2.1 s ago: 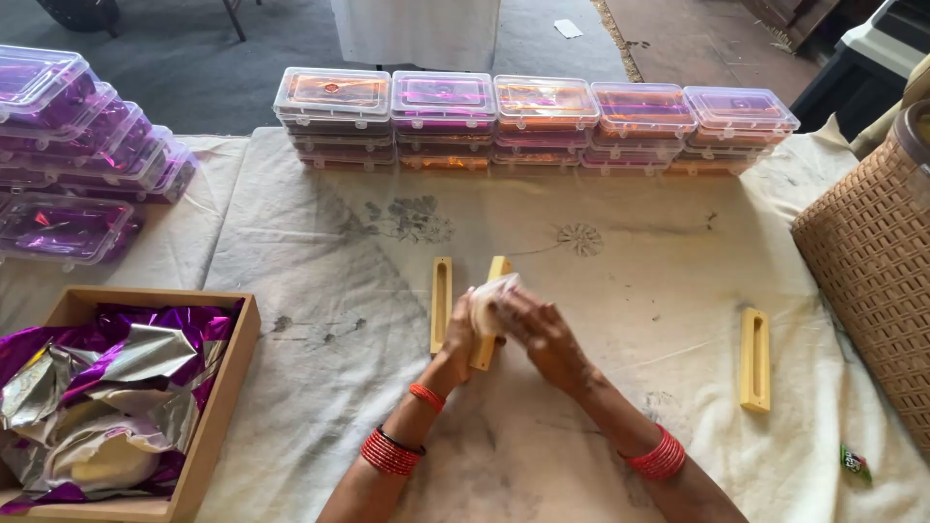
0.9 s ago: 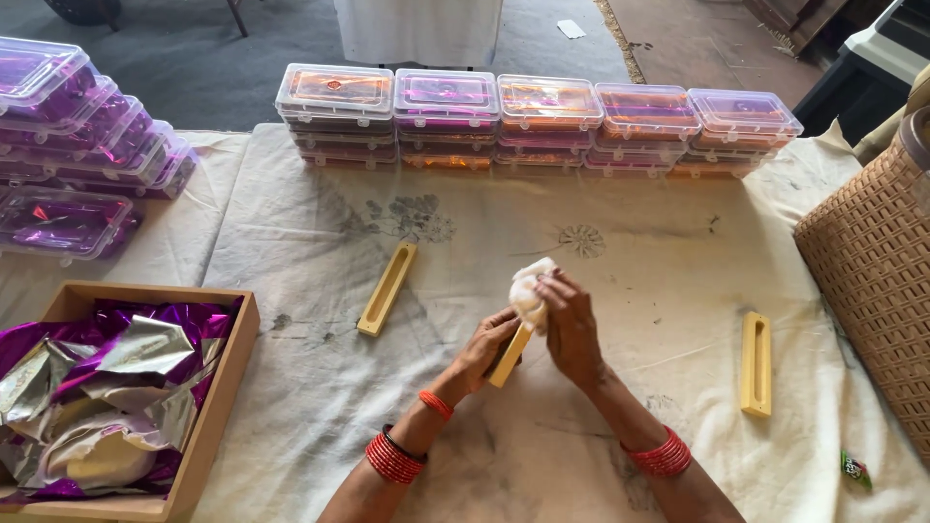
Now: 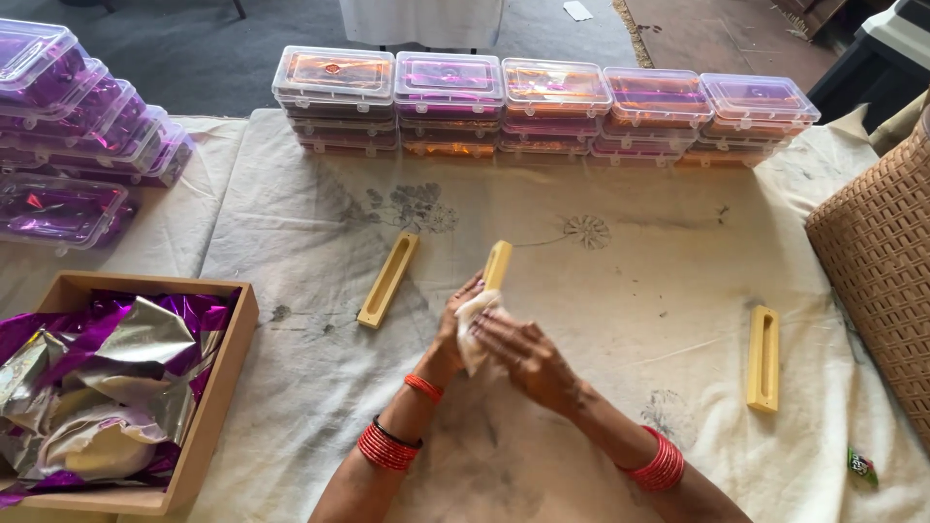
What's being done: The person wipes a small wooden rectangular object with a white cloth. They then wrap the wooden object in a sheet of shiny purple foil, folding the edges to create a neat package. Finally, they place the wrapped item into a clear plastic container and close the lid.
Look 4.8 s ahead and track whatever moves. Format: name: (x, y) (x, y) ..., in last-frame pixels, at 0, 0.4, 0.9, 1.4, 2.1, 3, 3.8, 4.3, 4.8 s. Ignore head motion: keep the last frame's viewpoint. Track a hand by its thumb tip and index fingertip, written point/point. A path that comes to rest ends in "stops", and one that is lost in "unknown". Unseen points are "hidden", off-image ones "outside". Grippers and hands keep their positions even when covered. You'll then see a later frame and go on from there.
wooden slotted block: (487, 295) (506, 322) (508, 321) (497, 302) (504, 313) (501, 307) (492, 295) (497, 300) (522, 331)
white cloth: (477, 330) (536, 280) (537, 278) (499, 299) (539, 276) (507, 299) (543, 295) (540, 279) (554, 270)
left hand: (479, 286)/(490, 266) (509, 301)/(523, 285) (509, 301)/(523, 285) (488, 290)/(504, 282) (503, 299)/(517, 285) (495, 295)/(509, 278) (484, 281)/(512, 279) (484, 277)/(520, 279) (517, 304)/(541, 302)
right hand: (500, 339)/(484, 326) (554, 299)/(540, 270) (545, 300)/(533, 276) (526, 320)/(504, 299) (548, 294)/(536, 270) (526, 322)/(510, 300) (555, 291)/(543, 275) (554, 296)/(547, 283) (561, 291)/(554, 272)

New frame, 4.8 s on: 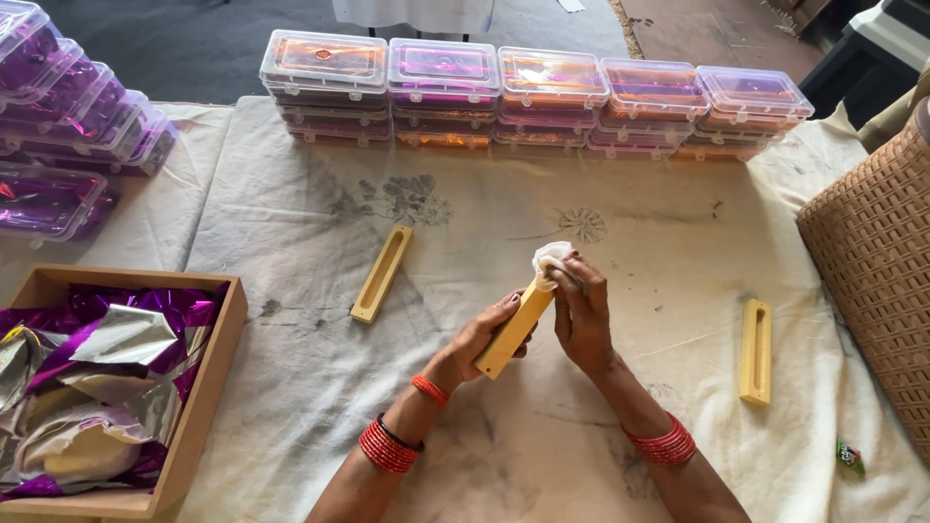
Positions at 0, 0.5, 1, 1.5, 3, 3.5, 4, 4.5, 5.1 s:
wooden slotted block: (517, 324) (501, 309) (488, 293) (489, 295) (498, 308) (496, 312) (509, 310) stops
white cloth: (551, 263) (511, 288) (480, 322) (471, 345) (539, 273) (528, 281) (516, 284) (494, 323) (497, 310)
left hand: (513, 297)/(537, 295) (488, 295)/(506, 285) (473, 282)/(502, 296) (476, 277)/(494, 262) (495, 286)/(514, 283) (493, 280)/(510, 297) (474, 266)/(519, 276) (467, 267)/(525, 281) (463, 272)/(517, 283)
right hand: (558, 285)/(552, 265) (520, 311)/(516, 300) (492, 341)/(487, 328) (484, 361)/(478, 350) (539, 290)/(537, 281) (529, 301)/(524, 290) (525, 310)/(512, 297) (497, 338)/(489, 332) (501, 332)/(490, 323)

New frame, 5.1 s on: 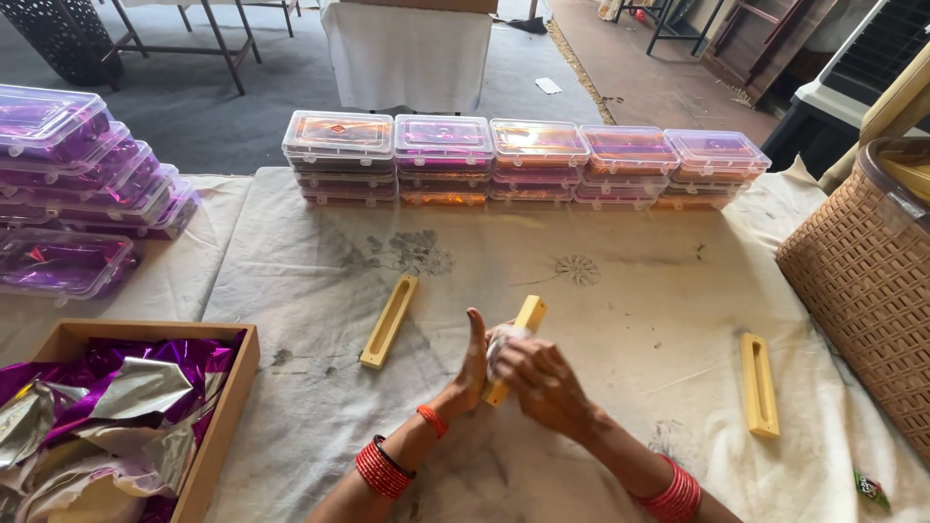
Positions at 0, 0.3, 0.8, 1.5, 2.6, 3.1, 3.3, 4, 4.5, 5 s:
wooden slotted block: (514, 349) (516, 365) (518, 368) (508, 361) (501, 355) (484, 337) (495, 368) (503, 364) (499, 358) (493, 347)
white cloth: (503, 349) (531, 317) (542, 310) (540, 307) (510, 331) (475, 376) (523, 314) (499, 353) (479, 380) (475, 395)
left hand: (467, 315)/(519, 326) (486, 327)/(531, 339) (519, 338)/(540, 344) (516, 336)/(529, 337) (492, 328)/(510, 335) (471, 315)/(490, 311) (495, 332)/(510, 343) (501, 333)/(520, 321) (498, 332)/(512, 314) (485, 324)/(501, 305)
right hand: (508, 371)/(497, 362) (534, 341)/(525, 333) (547, 333)/(534, 320) (544, 333)/(534, 313) (520, 359)/(498, 348) (491, 401)/(461, 390) (522, 350)/(505, 330) (515, 373)/(490, 364) (486, 407)/(466, 397) (483, 423)/(466, 405)

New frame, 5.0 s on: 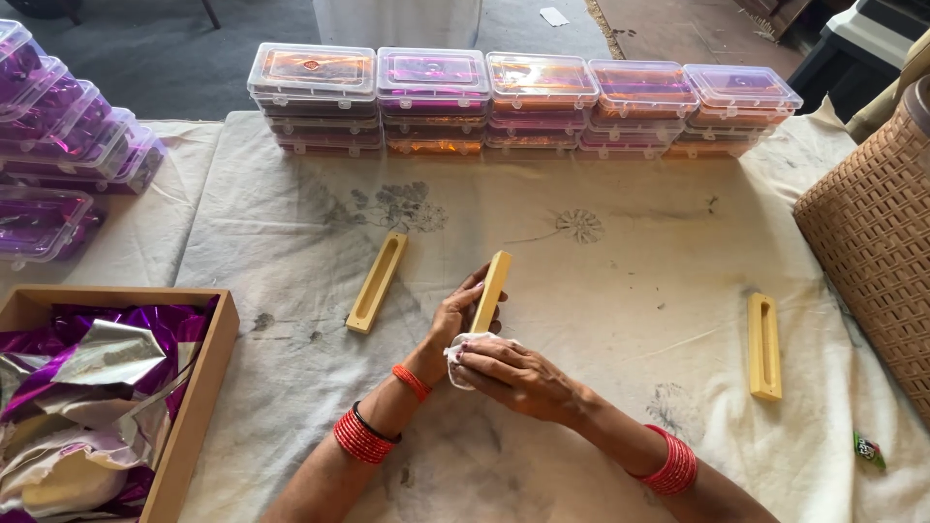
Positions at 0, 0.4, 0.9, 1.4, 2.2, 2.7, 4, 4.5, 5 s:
wooden slotted block: (487, 307) (478, 299) (474, 297) (500, 311) (508, 333) (473, 302) (499, 322) stops
white cloth: (466, 357) (478, 350) (472, 366) (474, 345) (544, 276) (542, 284) (527, 304) (495, 339) (507, 317)
left hand: (479, 283)/(496, 263) (469, 275)/(484, 279) (464, 274)/(477, 261) (472, 280)/(514, 281) (481, 286)/(521, 298) (467, 279)/(497, 272) (499, 297)/(516, 306) stops
right hand: (475, 385)/(457, 368) (470, 382)/(456, 369) (488, 375)/(472, 369) (480, 373)/(463, 361) (543, 288)/(540, 261) (549, 301)/(529, 276) (524, 317)/(518, 304) (496, 351)/(498, 339) (502, 339)/(507, 324)

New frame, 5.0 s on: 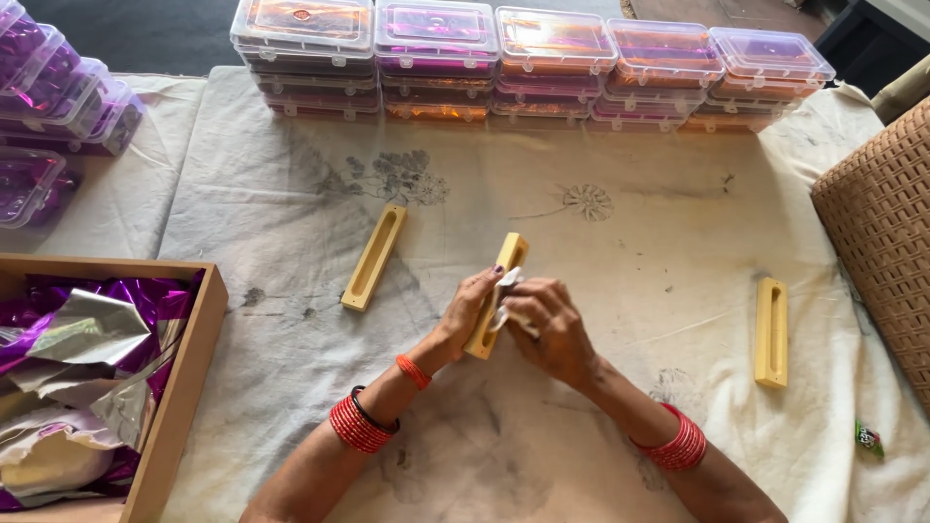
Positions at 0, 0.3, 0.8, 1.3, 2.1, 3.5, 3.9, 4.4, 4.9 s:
wooden slotted block: (496, 295) (499, 299) (490, 288) (490, 289) (501, 288) (495, 309) (477, 272) (496, 297) (490, 283)
white cloth: (507, 298) (518, 285) (484, 328) (483, 329) (474, 328) (524, 269) (459, 334) (537, 279) (473, 325)
left hand: (497, 271)/(508, 287) (501, 278)/(519, 288) (491, 265)/(502, 279) (493, 264)/(504, 277) (486, 264)/(508, 258) (491, 267)/(517, 292) (461, 248)/(482, 262) (492, 262)/(516, 270) (481, 259)/(500, 261)
right hand: (501, 319)/(507, 305) (520, 300)/(521, 287) (485, 345)/(486, 334) (482, 354)/(485, 342) (474, 358)/(466, 342) (531, 290)/(521, 258) (476, 349)/(452, 338) (547, 271)/(540, 239) (502, 348)/(464, 328)

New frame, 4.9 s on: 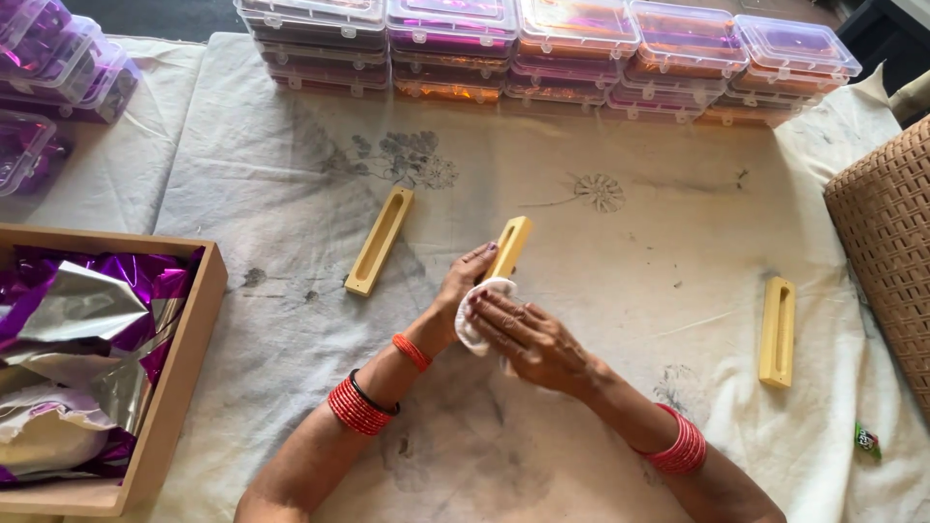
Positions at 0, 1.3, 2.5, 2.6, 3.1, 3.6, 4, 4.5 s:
wooden slotted block: (498, 272) (502, 288) (510, 294) (510, 301) (500, 287) (498, 283) (478, 269) (495, 284)
white cloth: (481, 314) (520, 274) (515, 274) (547, 244) (514, 266) (508, 269) (541, 265) (521, 304)
left hand: (491, 247)/(509, 250) (505, 257)/(525, 251) (513, 269)/(529, 250) (515, 263)/(533, 247) (504, 257)/(519, 240) (502, 254)/(522, 234) (459, 221)/(511, 229) (497, 251)/(530, 241)
right hand: (510, 338)/(472, 317) (524, 289)/(505, 271) (515, 315)/(494, 304) (541, 287)/(520, 264) (532, 296)/(505, 265) (518, 290)/(498, 269) (564, 268)/(558, 227) (523, 290)/(508, 264)

